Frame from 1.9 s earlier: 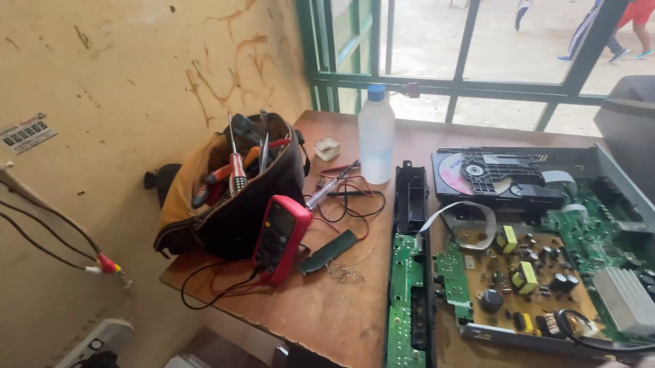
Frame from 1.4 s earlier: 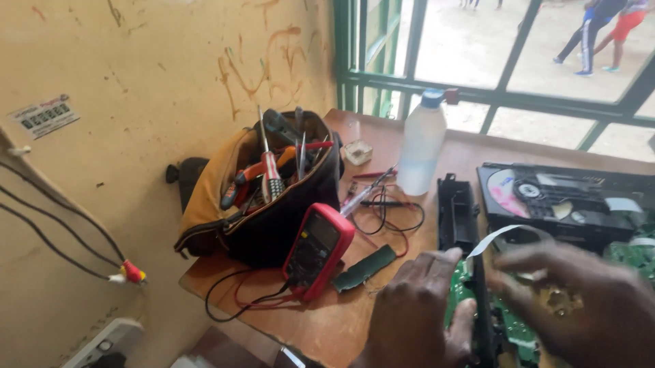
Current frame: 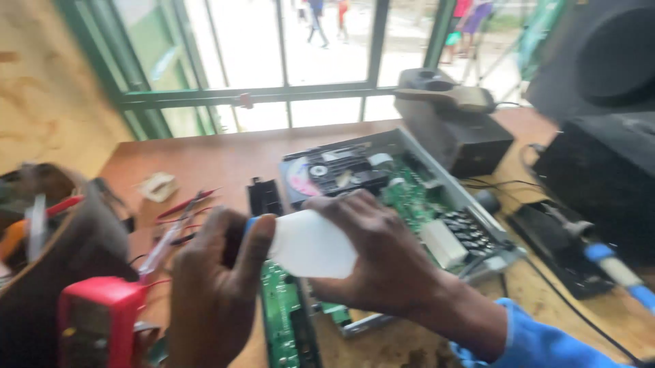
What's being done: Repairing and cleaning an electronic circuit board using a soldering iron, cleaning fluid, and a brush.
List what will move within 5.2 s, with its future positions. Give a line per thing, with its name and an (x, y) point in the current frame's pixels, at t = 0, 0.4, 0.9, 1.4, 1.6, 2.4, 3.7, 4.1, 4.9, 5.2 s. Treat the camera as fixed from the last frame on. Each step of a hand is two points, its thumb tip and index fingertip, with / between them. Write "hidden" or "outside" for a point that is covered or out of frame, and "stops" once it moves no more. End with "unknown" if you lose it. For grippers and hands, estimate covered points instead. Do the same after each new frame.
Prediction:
translucent plastic bottle: (325, 243) (324, 235) (345, 220) (354, 218) (349, 211) (342, 225) (344, 312) (349, 310) (320, 262) (278, 217)
blue bottle cap: (251, 229) (251, 225) (235, 227) (222, 228) (222, 225) (224, 230) (226, 234) (221, 233) (192, 226) (164, 193)
left hand: (270, 223)/(250, 252) (273, 219)/(280, 208) (244, 205)/(242, 251) (225, 213)/(231, 231) (222, 213)/(227, 223) (226, 216)/(228, 227) (239, 222)/(234, 230) (237, 221)/(232, 229) (220, 210)/(214, 226) (190, 184)/(207, 186)
right hand: (303, 283)/(305, 203) (305, 269)/(299, 191) (326, 256)/(300, 189) (346, 260)/(292, 218) (343, 257)/(287, 214) (343, 254)/(288, 224) outside/(299, 309) outside/(297, 310) (335, 291)/(299, 227) (274, 257)/(271, 171)

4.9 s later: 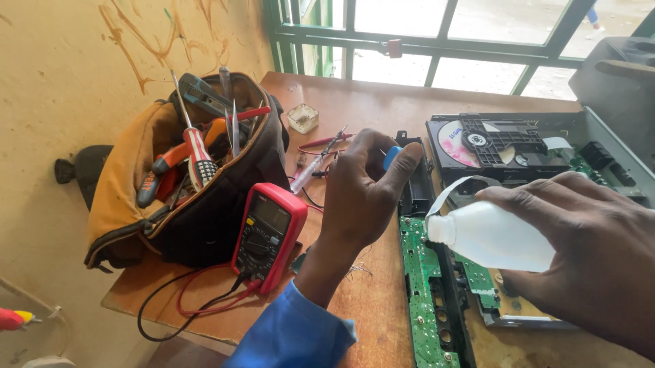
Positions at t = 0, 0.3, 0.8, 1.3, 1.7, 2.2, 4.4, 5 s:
translucent plastic bottle: (507, 235) (498, 173) (378, 149) (361, 151) (353, 154) (336, 173) stops
blue bottle cap: (393, 157) (426, 110) (366, 40) (364, 81) (352, 91) (336, 113) stops
wooden-handled brush: (628, 70) (628, 70) (628, 70) (628, 70) (628, 70) (628, 70) (583, 190) (440, 188)
left hand: (418, 150)/(397, 165) (455, 106)/(439, 117) (399, 31)/(397, 24) (380, 84)/(365, 65) (351, 85)/(335, 64) (385, 97)/(350, 69) (394, 212)/(385, 230) (393, 213)/(395, 206)
right hand: (498, 271)/(479, 192) (464, 214)/(481, 121) (334, 150)/(370, 105) (338, 157)/(367, 115) (357, 196)/(374, 136) (419, 178)/(422, 127) outside/(647, 227) (430, 204)/(413, 194)

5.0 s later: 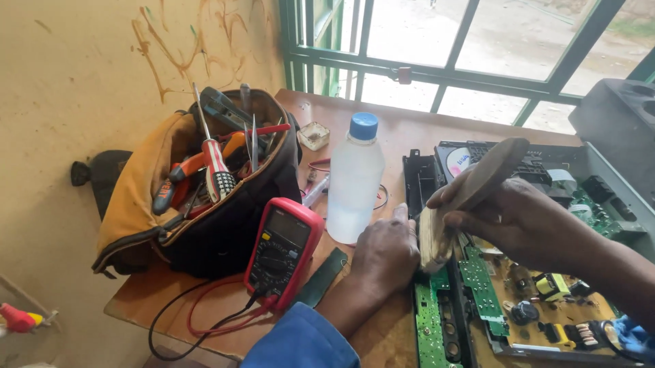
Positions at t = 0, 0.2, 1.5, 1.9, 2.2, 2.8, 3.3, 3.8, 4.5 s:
wooden-handled brush: (463, 199) (464, 205) (511, 320) (478, 322) (479, 284) (486, 273) (463, 200) (453, 183) (451, 184)
long black panel with green circuit board: (434, 274) (433, 276) (437, 268) (435, 263) (432, 259) (432, 251) (434, 266) (435, 260) (432, 266)
left hand: (407, 226)/(407, 219) (406, 234)/(404, 214) (413, 237)/(410, 234) (410, 237)/(408, 239) (411, 236)/(408, 233) (409, 236)/(407, 236) (410, 234)/(411, 229) (412, 223)/(406, 206) (408, 199)/(406, 212)
right hand: (449, 215)/(431, 207) (456, 223)/(441, 217) (478, 352)/(466, 319) (443, 339)/(468, 337) (450, 309)/(474, 314) (452, 295)/(457, 279) (443, 217)/(440, 207) (425, 198)/(429, 195) (422, 194)/(433, 190)

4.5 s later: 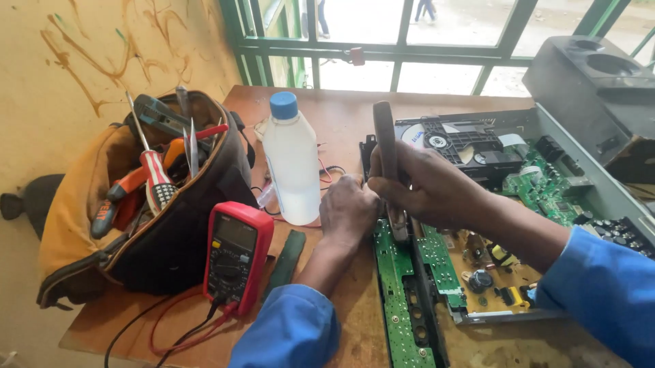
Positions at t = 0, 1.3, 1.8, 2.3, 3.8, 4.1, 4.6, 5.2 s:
wooden-handled brush: (390, 172) (421, 268) (415, 270) (446, 321) (407, 250) (391, 169) (394, 166) (401, 170)
right hand: (369, 183)/(381, 178) (396, 292)/(397, 282) (373, 285)/(402, 309) (401, 349)/(437, 338) (382, 275)/(389, 265) (371, 188)/(377, 188) (373, 179)/(386, 190) (380, 184)/(377, 185)

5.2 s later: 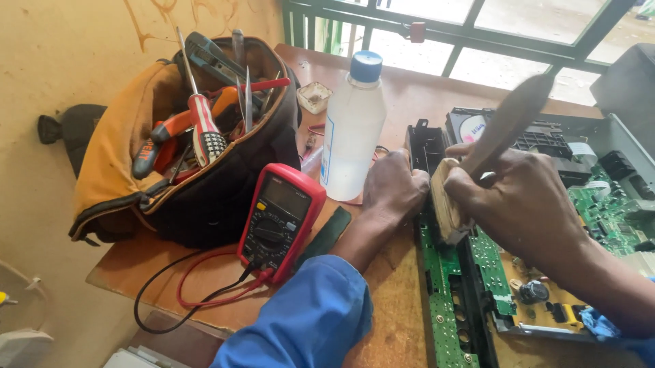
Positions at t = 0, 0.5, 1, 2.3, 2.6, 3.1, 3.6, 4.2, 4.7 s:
wooden-handled brush: (479, 162) (522, 320) (536, 338) (554, 309) (534, 291) (505, 211) (489, 194) (541, 316) (519, 304)
right hand: (454, 173)/(444, 173) (484, 316)/(465, 333) (510, 343)/(490, 337) (513, 298)/(495, 314) (490, 299)/(483, 311) (466, 226)/(451, 238) (452, 207)/(443, 222) (485, 312)/(494, 335) (462, 298)/(457, 317)

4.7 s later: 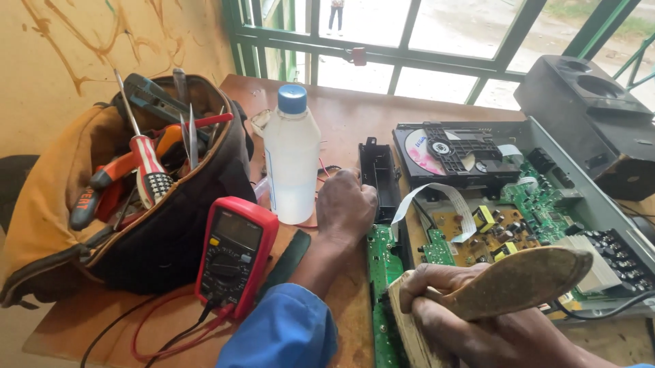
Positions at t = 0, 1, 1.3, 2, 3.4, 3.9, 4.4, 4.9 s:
wooden-handled brush: (461, 302) (424, 203) (412, 186) (414, 210) (485, 322) (439, 236) (435, 177) (440, 199)
left hand: (360, 189)/(359, 196) (361, 189)/(362, 180) (364, 188)/(362, 179) (375, 186)/(360, 192) (365, 194)/(366, 200) (368, 191)/(366, 198) (371, 192)/(369, 191) (370, 191)/(369, 187)
right hand: (412, 304)/(409, 323) (395, 221)/(381, 230) (384, 199)/(377, 203) (390, 219)/(380, 228) (448, 330)/(452, 344) (416, 249)/(412, 272) (409, 187)/(397, 194) (412, 217)/(402, 221)

